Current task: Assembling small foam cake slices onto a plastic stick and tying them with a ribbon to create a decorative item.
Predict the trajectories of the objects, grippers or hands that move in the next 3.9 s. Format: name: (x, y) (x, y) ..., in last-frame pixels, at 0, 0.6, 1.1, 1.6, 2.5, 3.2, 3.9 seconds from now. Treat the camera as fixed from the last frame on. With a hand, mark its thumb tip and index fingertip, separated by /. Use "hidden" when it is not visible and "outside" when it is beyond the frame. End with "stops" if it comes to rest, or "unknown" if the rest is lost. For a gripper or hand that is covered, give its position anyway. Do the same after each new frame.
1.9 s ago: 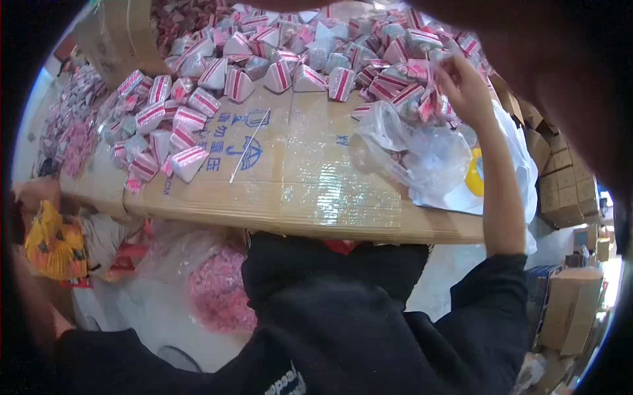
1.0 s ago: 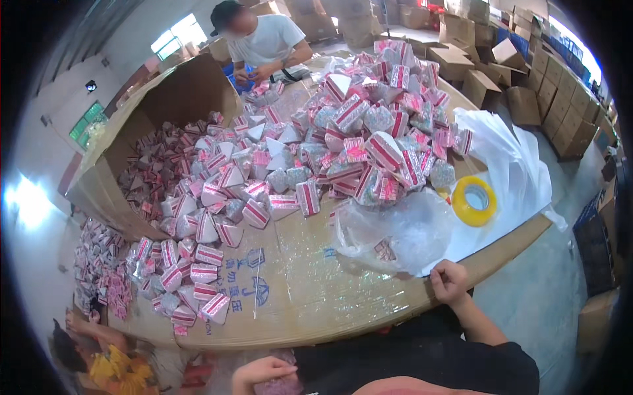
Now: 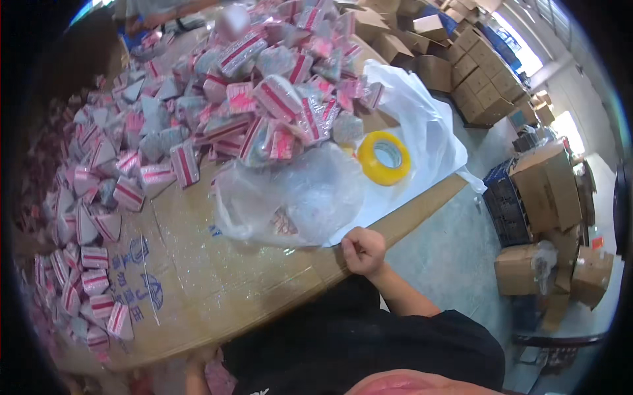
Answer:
clear plastic bag: (290, 196) (290, 196) (290, 196) (290, 196) (290, 196) (296, 194) (306, 198)
left hand: (221, 334)/(220, 330) (222, 339)/(224, 347) (211, 335)/(209, 335) (223, 338)/(226, 343) (221, 335)/(222, 348) (244, 373)/(240, 379) (313, 268)/(329, 248)
right hand: (345, 238)/(349, 244) (345, 233)/(353, 210) (353, 228)/(362, 203) (346, 227)/(347, 210) (344, 222)/(354, 199) (346, 218)/(354, 204) (361, 193)/(363, 192)

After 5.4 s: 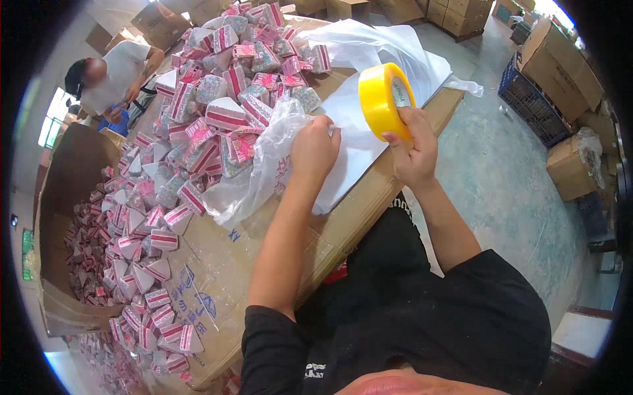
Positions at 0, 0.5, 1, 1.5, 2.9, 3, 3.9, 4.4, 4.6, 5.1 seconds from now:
yellow tape roll: (387, 101) (409, 66) (359, 114) (358, 112) (364, 104) (367, 104) (371, 101) (375, 99) stops
clear plastic bag: (263, 163) (275, 170) (278, 180) stops
thin silvery stick: (205, 304) (205, 304) (205, 304) (205, 304) (205, 295) (204, 292) (182, 339) (186, 333) (186, 334) (190, 339)
left hand: (336, 133)/(328, 127) (345, 186)/(342, 176) (313, 278)/(314, 264) (289, 289)/(287, 279) (220, 327)/(221, 330) (218, 326)/(219, 329) (158, 365)/(168, 352) (151, 350)/(177, 351) (146, 355)/(171, 355) (150, 362)/(174, 362)
right hand: (384, 129)/(396, 110) (390, 113)/(413, 84) (349, 141)/(351, 123) (353, 138)/(353, 120) (362, 125)/(358, 107) (365, 124)/(360, 106) (374, 126)/(364, 108) (375, 126)/(370, 108) stops

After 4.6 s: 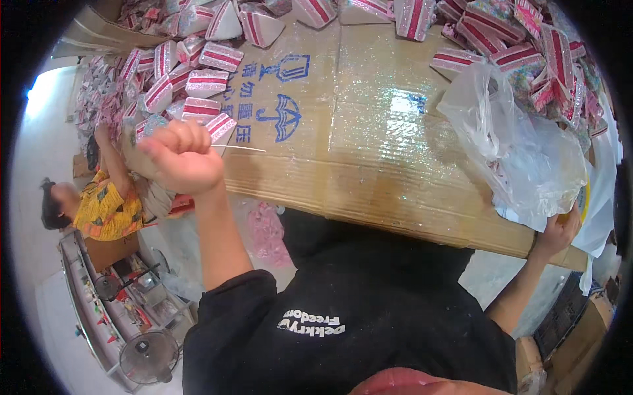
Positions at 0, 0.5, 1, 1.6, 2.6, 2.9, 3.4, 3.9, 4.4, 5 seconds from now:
yellow tape roll: (583, 200) (582, 200) (582, 203) (579, 201) (578, 199) (579, 198) (579, 197) (578, 198) (581, 216) (580, 228)
thin silvery stick: (226, 146) (222, 153) (227, 165) (218, 154) (219, 154) (224, 158) (224, 154) (226, 151) (225, 144) (237, 146)
left hand: (135, 142)/(175, 155) (134, 149)/(170, 163) (166, 180)/(181, 177) (173, 148)/(178, 167) (181, 149)/(185, 165) (185, 154)/(188, 171) (185, 154)/(189, 162) (188, 146)/(189, 158) (188, 138)/(190, 149) (204, 140)/(203, 149)
right hand: (559, 204)/(575, 197) (559, 204)/(574, 197) (560, 206)/(575, 198) (559, 205)/(573, 191) (560, 201)/(573, 189) (559, 205)/(573, 192) (559, 203)/(572, 190) (558, 205)/(573, 192) (581, 224)/(592, 220) (559, 202)/(562, 195)

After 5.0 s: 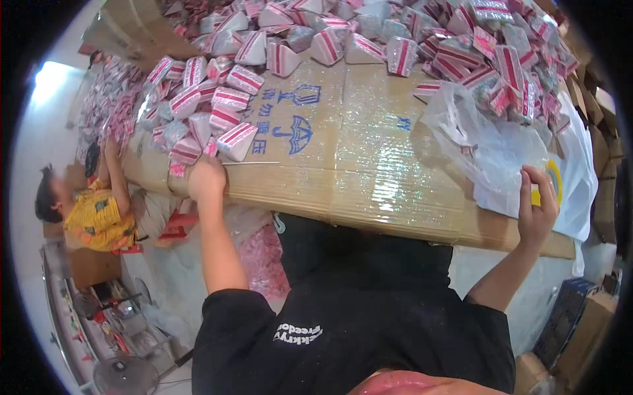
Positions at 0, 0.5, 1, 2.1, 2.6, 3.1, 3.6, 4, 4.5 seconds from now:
thin silvery stick: (245, 163) (248, 163) (248, 163) (249, 161) (241, 166) (227, 176) (210, 180) (231, 175) (291, 164)
left hand: (213, 156)/(209, 166) (214, 155)/(209, 166) (216, 154)/(211, 164) (218, 157)/(213, 166) (216, 158)/(210, 166) (202, 166)/(198, 167) (178, 169)/(181, 179) (300, 131)/(294, 123) (280, 163)/(278, 156)
right hand: (528, 175)/(528, 169) (511, 153)/(512, 145) (531, 162)/(532, 155) (548, 175)/(549, 166) (553, 186)/(553, 180) (565, 191)/(567, 187) (575, 200)/(575, 199) (517, 167)/(522, 157) (475, 181)/(480, 171)

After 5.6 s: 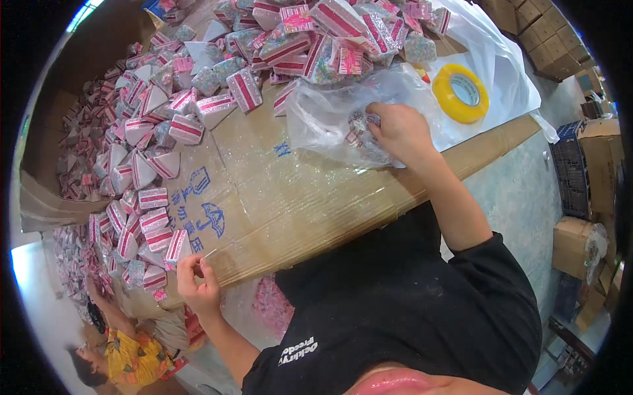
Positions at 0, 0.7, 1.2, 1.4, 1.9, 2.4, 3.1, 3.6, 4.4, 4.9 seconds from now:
thin silvery stick: (208, 255) (210, 265) (231, 247) (223, 249) (208, 252) (192, 273) (263, 261) (287, 235) (321, 201) (328, 201)
left hand: (201, 261)/(200, 261) (212, 272)/(209, 273) (221, 251)/(217, 247) (172, 259)/(164, 251) (203, 259)/(201, 253) (188, 281)/(187, 274) (256, 267)/(242, 264) (296, 224)/(280, 196) (319, 198)/(318, 191) (328, 193)/(318, 178)
right hand: (372, 124)/(374, 118) (375, 114)/(376, 112) (428, 136)/(425, 129) (399, 214)/(394, 194) (369, 211)/(363, 203) (374, 193)/(371, 190) (331, 205)/(323, 202) (315, 200)/(312, 199) (333, 186)/(326, 176) (341, 191)/(334, 182)

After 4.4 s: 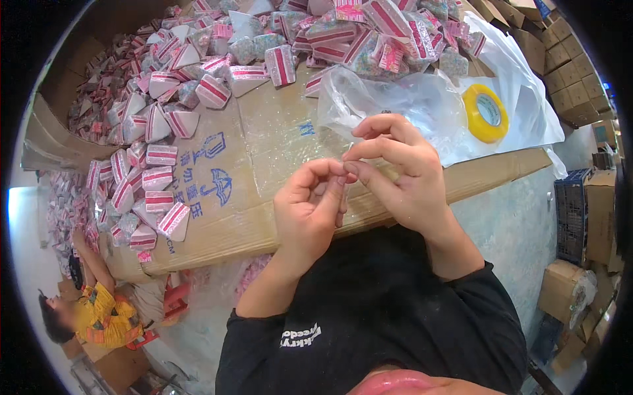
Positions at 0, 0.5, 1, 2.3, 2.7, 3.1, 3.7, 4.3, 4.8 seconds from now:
thin silvery stick: (341, 180) (347, 183) (342, 197) (356, 189) (331, 220) (326, 228) (339, 196) (351, 192) (354, 205)
left hand: (340, 177)/(340, 169) (348, 174)/(341, 158) (359, 189)/(352, 180) (354, 195)/(361, 206) (346, 183)/(358, 181) (356, 180)/(355, 164) (360, 182)/(360, 180) (368, 193)/(367, 186) (363, 208)/(364, 203)
right hand: (357, 165)/(353, 153) (364, 173)/(359, 162) (362, 178)/(362, 171) (365, 157)/(363, 158) (364, 168)/(359, 164) (354, 171)/(347, 164) (359, 167)/(356, 163) (366, 165)/(363, 167) (361, 175)/(362, 185)

